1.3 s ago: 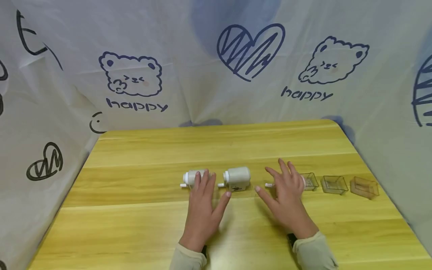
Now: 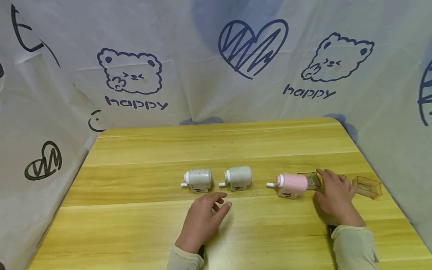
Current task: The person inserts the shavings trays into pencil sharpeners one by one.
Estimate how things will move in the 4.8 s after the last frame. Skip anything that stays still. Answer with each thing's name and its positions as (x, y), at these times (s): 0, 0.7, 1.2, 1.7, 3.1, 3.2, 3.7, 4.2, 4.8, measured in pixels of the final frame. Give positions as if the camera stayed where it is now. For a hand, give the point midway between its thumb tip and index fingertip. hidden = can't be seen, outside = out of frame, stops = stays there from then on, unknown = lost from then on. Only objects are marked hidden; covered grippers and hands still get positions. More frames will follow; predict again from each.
clear grey shavings tray: (311, 181) (312, 181) (310, 179) (314, 175) (277, 179) (271, 183) (253, 204) (253, 208) (256, 208)
left hand: (227, 196) (227, 197) (227, 197) (227, 198) (227, 198) (227, 198) (225, 198) (225, 198) (219, 192)
right hand: (309, 178) (307, 178) (306, 177) (311, 171) (278, 180) (273, 183) (255, 200) (253, 204) (257, 205)

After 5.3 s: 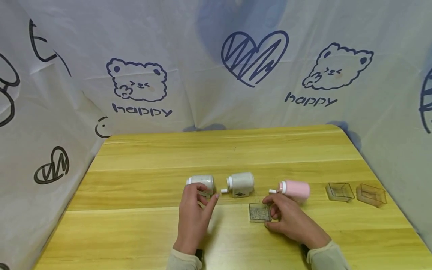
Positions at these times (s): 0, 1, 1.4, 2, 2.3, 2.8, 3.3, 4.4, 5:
clear grey shavings tray: (260, 213) (260, 212) (260, 212) (260, 211) (258, 212) (257, 212) (254, 213) (244, 213) (243, 214)
grey pencil sharpener: (203, 184) (204, 190) (202, 196) (216, 209) (216, 209) (219, 210) stops
left hand: (211, 188) (203, 187) (203, 193) (216, 204) (216, 203) (218, 205) stops
right hand: (261, 210) (259, 209) (259, 209) (259, 208) (258, 209) (258, 209) (255, 209) (246, 209) (244, 209)

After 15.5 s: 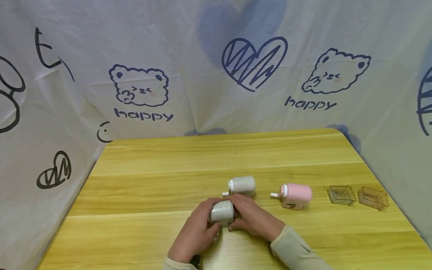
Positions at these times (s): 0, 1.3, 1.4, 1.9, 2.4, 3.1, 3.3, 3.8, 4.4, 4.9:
grey pencil sharpener: (221, 213) (209, 202) (209, 201) (206, 200) stops
left hand: (219, 207) (205, 194) (205, 193) (212, 191) (230, 207) unknown
right hand: (224, 209) (264, 197) (274, 191) (313, 176) (314, 180) (311, 186) (312, 186) (316, 187) (323, 190) (325, 189)

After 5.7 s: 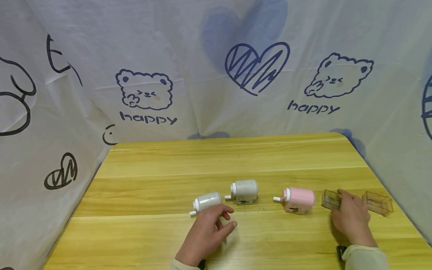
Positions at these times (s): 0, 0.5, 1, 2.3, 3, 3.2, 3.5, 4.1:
clear grey shavings tray: (333, 200) (327, 195) (317, 188) (313, 178) (300, 184) (293, 189) (284, 196) (279, 203)
right hand: (330, 194) (323, 190) (314, 183) (311, 180) (299, 187) (293, 190) (284, 196) (278, 203)

